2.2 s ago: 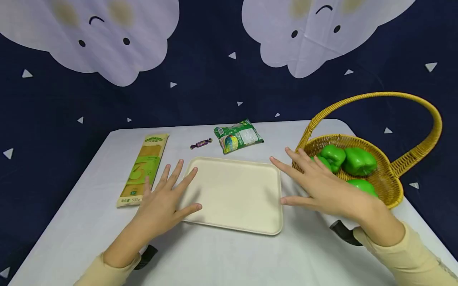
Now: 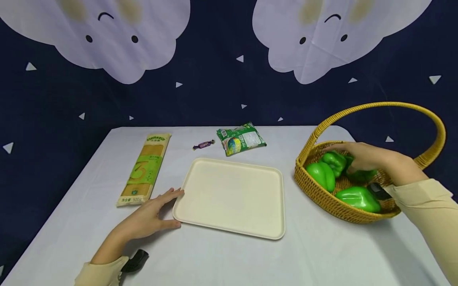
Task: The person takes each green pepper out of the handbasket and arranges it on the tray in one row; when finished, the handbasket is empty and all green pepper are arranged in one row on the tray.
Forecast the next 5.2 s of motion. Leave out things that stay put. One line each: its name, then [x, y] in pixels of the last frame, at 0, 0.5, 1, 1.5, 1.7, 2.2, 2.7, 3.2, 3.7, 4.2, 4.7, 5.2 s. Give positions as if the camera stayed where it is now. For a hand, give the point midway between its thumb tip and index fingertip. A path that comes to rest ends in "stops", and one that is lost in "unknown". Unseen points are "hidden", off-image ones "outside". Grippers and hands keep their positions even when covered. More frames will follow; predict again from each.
green bell pepper: [334, 163] [333, 163] [333, 162] [333, 163] [334, 162] [338, 154] [341, 150] [338, 152] [323, 155] [305, 155] [284, 155] [261, 157]
right hand: [338, 162] [333, 162] [335, 163] [337, 162] [337, 161] [342, 154] [346, 152] [344, 153] [328, 155] [312, 155] [289, 155] [267, 157]

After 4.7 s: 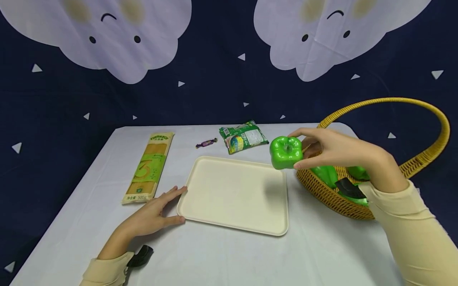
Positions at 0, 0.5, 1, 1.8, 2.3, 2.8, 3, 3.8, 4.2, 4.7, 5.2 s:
green bell pepper: [286, 153] [264, 154] [244, 159] [224, 163] [214, 166] [208, 167] [207, 167] [202, 166] stops
right hand: [292, 152] [270, 154] [250, 159] [229, 162] [218, 165] [212, 166] [210, 165] [206, 164] [206, 164] [209, 163] [222, 160]

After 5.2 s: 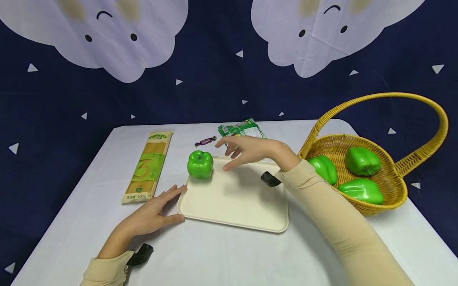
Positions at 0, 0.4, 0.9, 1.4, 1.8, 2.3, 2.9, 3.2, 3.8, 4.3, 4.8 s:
right hand: [221, 159] [241, 155] [279, 151] [309, 151] [319, 153] [322, 149] [315, 152] [312, 156] [310, 161] [312, 162] [314, 163]

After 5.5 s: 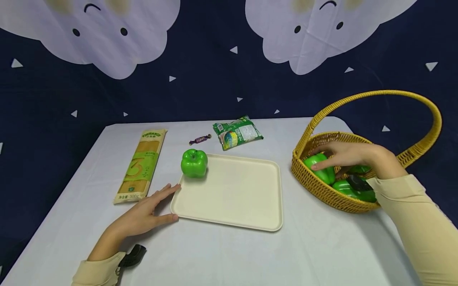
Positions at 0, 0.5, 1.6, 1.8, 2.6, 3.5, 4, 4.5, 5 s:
green bell pepper: [319, 168] [323, 167] [335, 159] [334, 159] [322, 154] [276, 156] [257, 157] [244, 161] [233, 164]
right hand: [312, 161] [319, 158] [334, 152] [334, 151] [322, 146] [278, 152] [257, 154] [244, 159] [235, 163]

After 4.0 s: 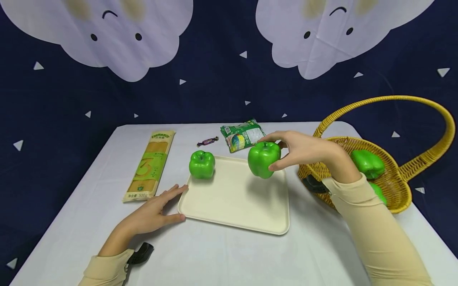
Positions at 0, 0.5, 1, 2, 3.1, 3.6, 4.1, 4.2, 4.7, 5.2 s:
green bell pepper: [264, 160] [251, 163] [241, 166] [229, 166] stops
right hand: [264, 157] [252, 161] [242, 165] [231, 164] [229, 164] [230, 164] [242, 160] [248, 160] [285, 162] [325, 163]

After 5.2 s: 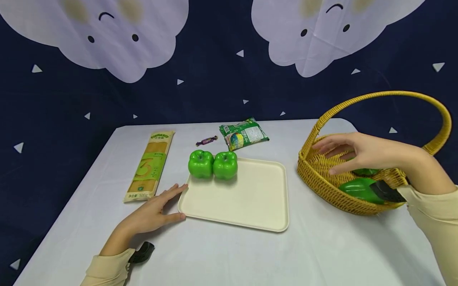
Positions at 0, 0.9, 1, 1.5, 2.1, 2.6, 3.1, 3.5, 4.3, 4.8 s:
long green bell pepper: [360, 191] [360, 191] [360, 191] [361, 189] [359, 188] [358, 188] [352, 181] [348, 174] [337, 165] [324, 162]
right hand: [322, 160] [363, 177] [363, 180] [361, 184] [363, 184] [362, 186] [356, 180] [351, 172] [345, 162] [330, 160]

